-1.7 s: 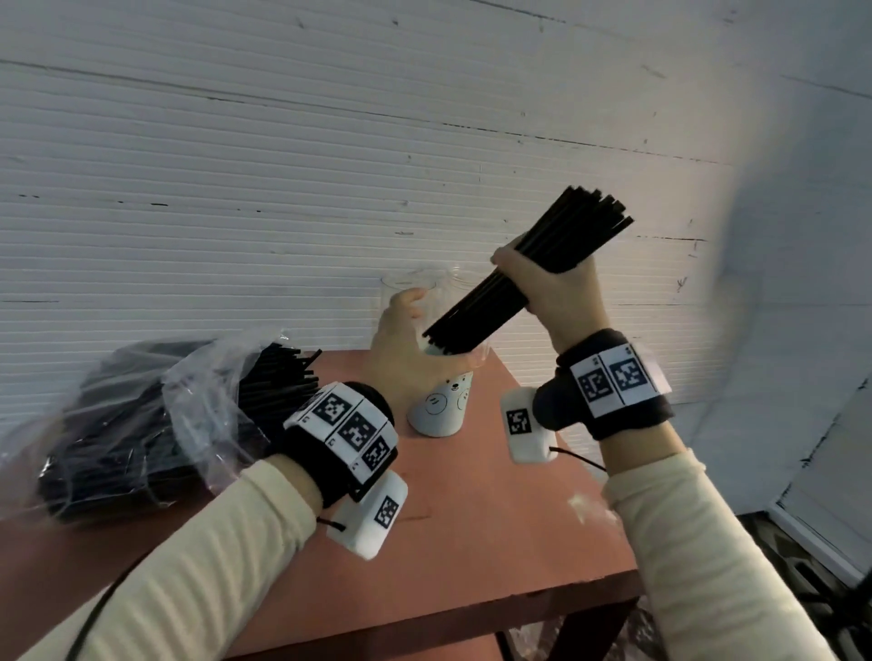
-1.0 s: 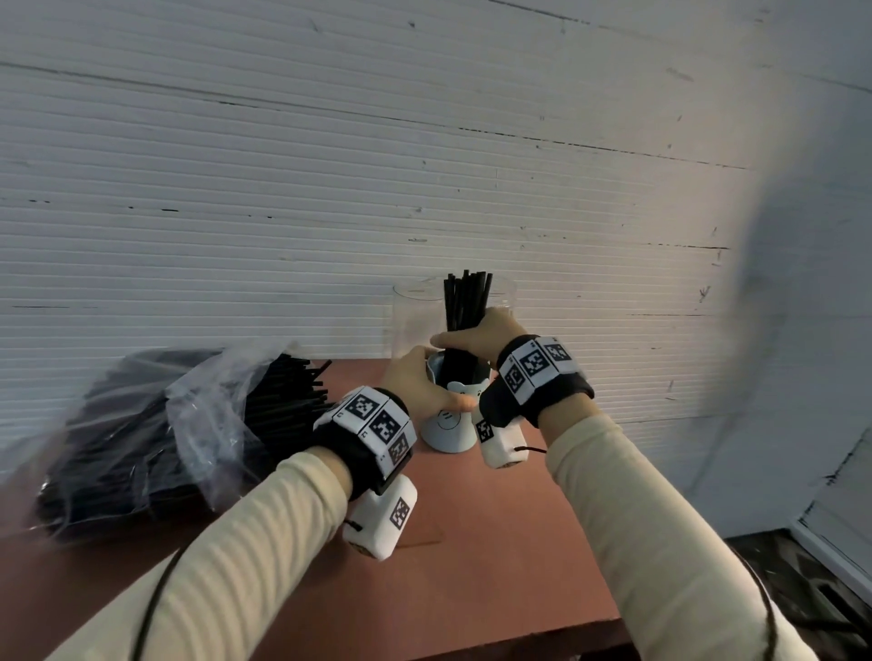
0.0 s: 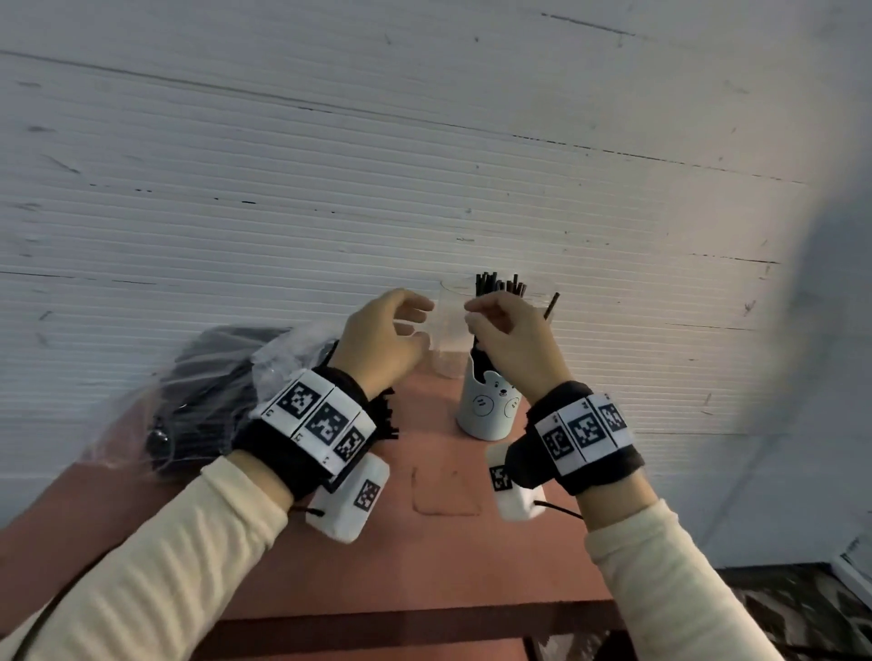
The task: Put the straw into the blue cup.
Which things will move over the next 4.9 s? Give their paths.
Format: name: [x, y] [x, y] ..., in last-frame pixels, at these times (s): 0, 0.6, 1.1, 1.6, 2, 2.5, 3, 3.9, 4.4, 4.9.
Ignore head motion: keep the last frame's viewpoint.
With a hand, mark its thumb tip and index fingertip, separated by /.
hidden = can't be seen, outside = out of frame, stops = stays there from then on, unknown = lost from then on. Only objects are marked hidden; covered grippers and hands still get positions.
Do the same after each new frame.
plastic bag of black straws: [232, 393] [275, 402] [283, 388] [282, 397] [279, 397] [253, 382] stops
bunch of black straws: hidden hidden [332, 358] [333, 369] [354, 375] [428, 364] [480, 342] [496, 406] [585, 288] [525, 306]
left hand: [423, 334]/[432, 304] [274, 394]/[303, 345] [281, 357]/[291, 318] [289, 373]/[297, 332] [290, 370]/[293, 322] [403, 399]/[395, 369] [519, 348]/[490, 373] [532, 444]/[514, 459] [536, 398]/[468, 315] [508, 395]/[484, 348]
right hand: [473, 315]/[466, 308] [306, 392]/[304, 380] [323, 371]/[333, 352] [327, 378]/[330, 362] [381, 369]/[371, 359] [439, 358]/[426, 343] [499, 261]/[498, 222] [453, 408]/[478, 382] [565, 267]/[575, 279] [503, 301]/[529, 311]

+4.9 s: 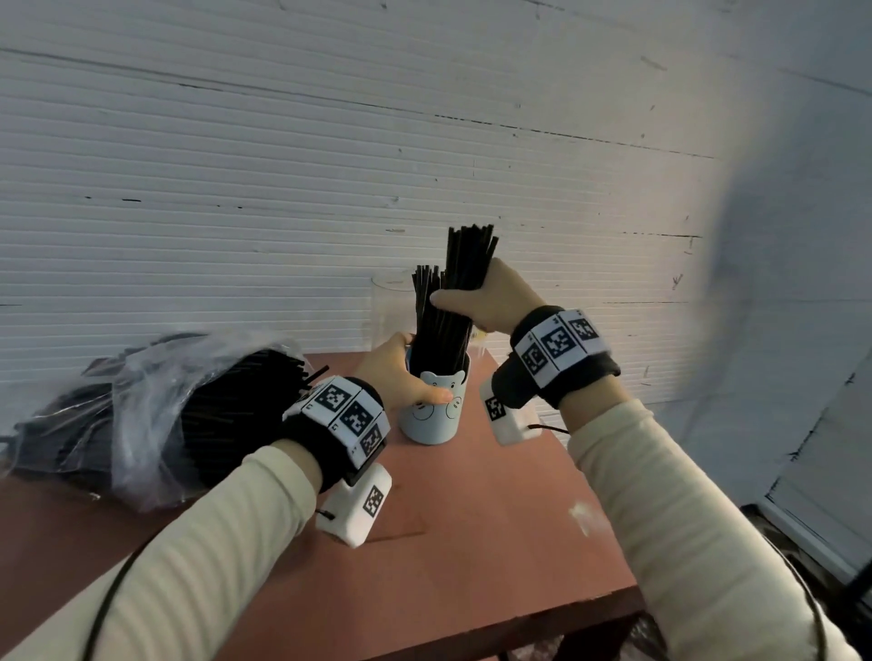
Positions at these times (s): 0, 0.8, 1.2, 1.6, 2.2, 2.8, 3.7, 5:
plastic bag of black straws: [157, 416] [157, 416] [157, 416] [157, 416] [178, 432] [183, 433] [183, 432] [157, 418]
bunch of black straws: [458, 300] [440, 320] hidden hidden hidden hidden hidden hidden
bunch of black straws: hidden hidden hidden hidden [238, 397] [242, 397] [269, 381] [397, 334]
left hand: [449, 396]/[422, 347] [463, 398]/[437, 350] [389, 356]/[378, 308] [213, 355]/[222, 320] [179, 398]/[187, 365] [189, 401]/[194, 371] [194, 374]/[192, 326] [451, 316]/[439, 328]
right hand: [435, 296]/[462, 305] [420, 325]/[446, 301] [441, 280]/[462, 274] [250, 387]/[253, 373] [230, 422]/[224, 384] [245, 406]/[245, 386] [313, 357]/[296, 354] [395, 198]/[376, 179]

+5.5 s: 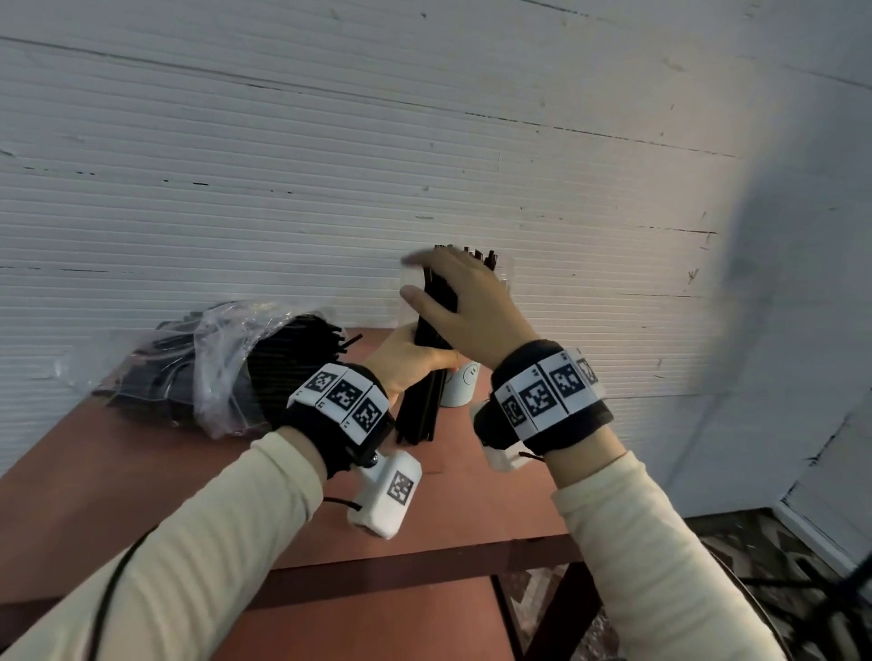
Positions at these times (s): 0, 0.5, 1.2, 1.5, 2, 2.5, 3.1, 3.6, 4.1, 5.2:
bunch of black straws: [429, 348] [432, 350] [515, 285] [519, 260] [492, 259] [470, 283] hidden hidden hidden hidden
left hand: [470, 358]/[463, 342] [475, 356]/[450, 388] [505, 350]/[459, 303] [484, 363]/[439, 316] [481, 365]/[450, 321] [476, 367]/[453, 316] [478, 368]/[453, 318] [488, 366]/[453, 319] [399, 327]/[401, 299] [229, 346]/[240, 314]
right hand: [403, 286]/[401, 260] [411, 302]/[432, 245] [484, 272]/[492, 274] [507, 232]/[517, 237] [464, 243]/[488, 251] [454, 266]/[486, 236] [471, 251]/[462, 205] [474, 262]/[465, 250] [429, 272]/[428, 244] [264, 376]/[242, 354]

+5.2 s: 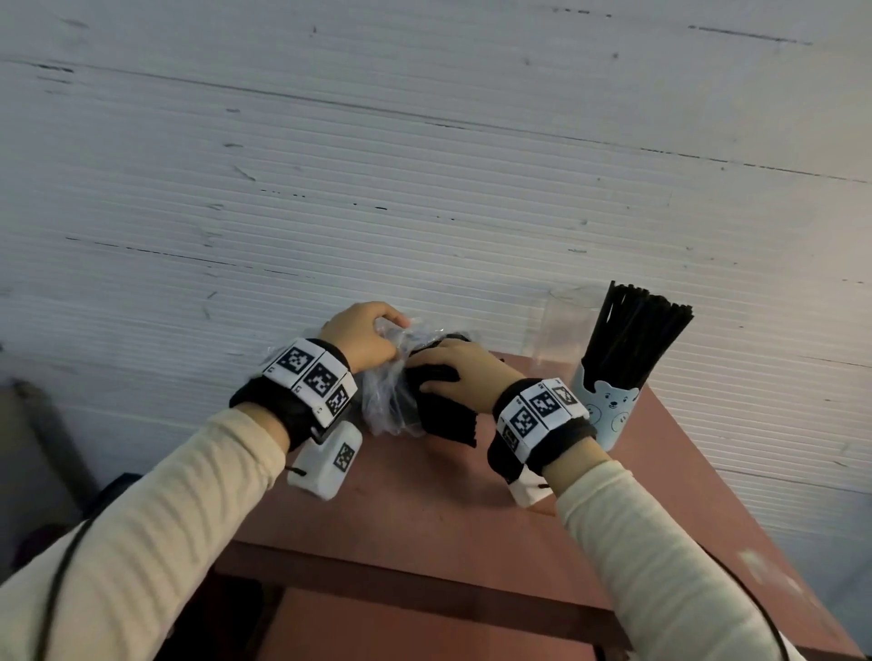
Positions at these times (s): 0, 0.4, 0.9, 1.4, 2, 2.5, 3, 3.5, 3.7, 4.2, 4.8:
bunch of black straws: [433, 371] [443, 361] [457, 355] [517, 357] [596, 307] [622, 347] [602, 395] [609, 399] [611, 380] [662, 364] [686, 301]
left hand: [398, 355]/[411, 328] [403, 352]/[412, 324] [406, 355]/[411, 325] [500, 394]/[499, 328] [582, 335]/[561, 338] [680, 353]/[649, 364] [641, 399]/[637, 392] [654, 433]/[630, 440] [652, 392]/[623, 411] [690, 420]/[660, 389] [625, 409]/[630, 370]
right hand: [423, 388]/[405, 363] [436, 376]/[421, 353] [460, 361]/[450, 345] [525, 364]/[514, 345] [625, 291]/[625, 252] [651, 244]/[641, 208] [609, 317]/[601, 293] [623, 341]/[613, 331] [624, 329]/[648, 275] [639, 339]/[646, 344] [676, 268]/[684, 277]

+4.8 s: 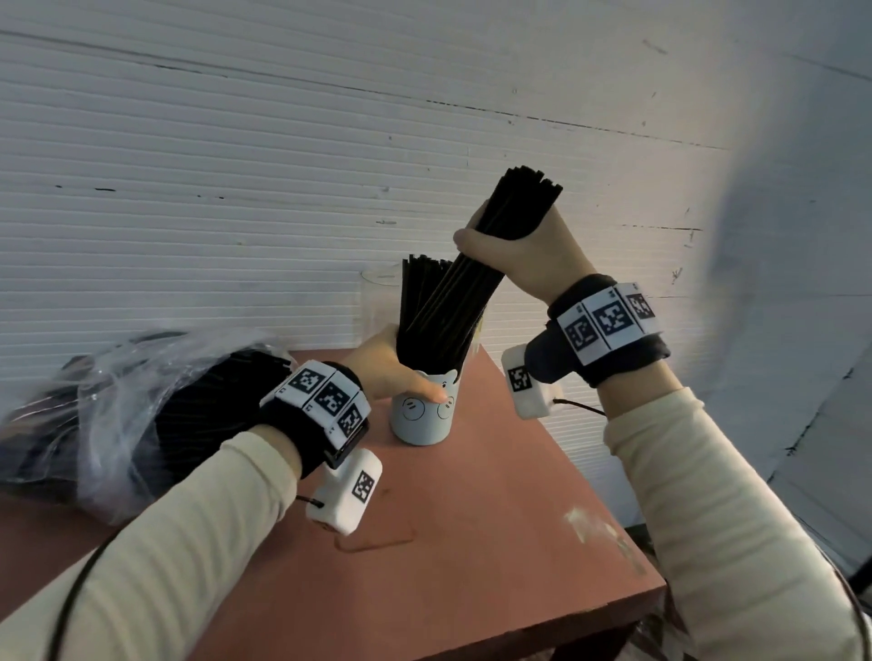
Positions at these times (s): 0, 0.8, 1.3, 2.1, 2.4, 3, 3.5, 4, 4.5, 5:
blue bear cup: [424, 408] [422, 408] [421, 408] [413, 411] [409, 415] [409, 416] [406, 423] [387, 421] [316, 367] [302, 356]
plastic bag of black straws: [136, 420] [136, 420] [136, 420] [136, 420] [136, 420] [136, 420] [136, 420] [136, 420] [125, 441] [146, 435]
bunch of black straws: [477, 270] [451, 292] [439, 290] hidden hidden hidden hidden hidden hidden hidden
left hand: [445, 396]/[444, 352] [444, 395]/[433, 337] [447, 398]/[428, 338] [414, 401]/[400, 346] [421, 399]/[400, 345] [422, 399]/[404, 345] [407, 380]/[383, 317] [208, 291]/[200, 247] [185, 385]/[204, 340] [203, 381]/[221, 343]
right hand: [459, 234]/[471, 242] [417, 281]/[453, 280] [434, 252]/[444, 200] [422, 275]/[430, 243] [405, 245]/[391, 216] [415, 283]/[414, 239] [417, 323]/[489, 259] [384, 400]/[414, 359] [321, 348]/[358, 320] [310, 340]/[349, 303]

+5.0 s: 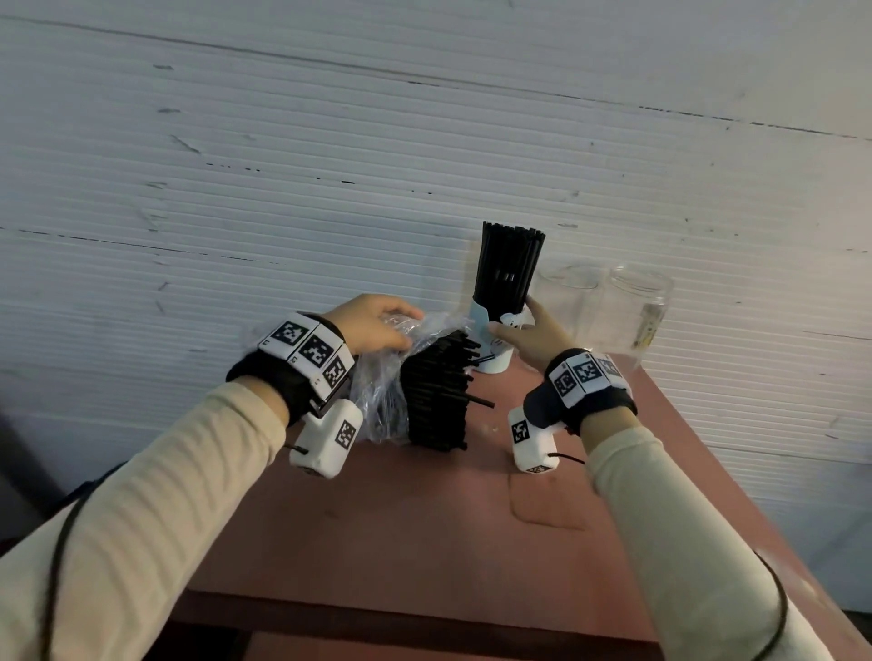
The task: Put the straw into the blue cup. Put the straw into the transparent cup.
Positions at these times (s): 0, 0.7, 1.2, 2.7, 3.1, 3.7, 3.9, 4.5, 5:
transparent cup: [564, 305] [561, 312] [581, 337] [592, 381] stops
plastic bag of black straws: [387, 382] [397, 379] [404, 383] [358, 371] [353, 357] [333, 358] [328, 359] [341, 364] [327, 340]
bunch of black straws: hidden hidden hidden hidden hidden [365, 352] [364, 349] [416, 333] [480, 346]
left hand: [408, 347]/[422, 317] [421, 348]/[432, 317] [427, 351]/[436, 319] [341, 339]/[378, 321] [339, 313]/[383, 286] [328, 318]/[351, 280] [331, 323]/[350, 282] [355, 330]/[357, 277] [462, 366]/[459, 352]
right hand: [488, 327]/[521, 298] [538, 292]/[601, 289] [568, 313]/[622, 302] [425, 374]/[407, 369] [424, 357]/[401, 345] [361, 371]/[335, 346] [364, 363]/[336, 349] [438, 352]/[417, 339] [484, 367]/[462, 348]

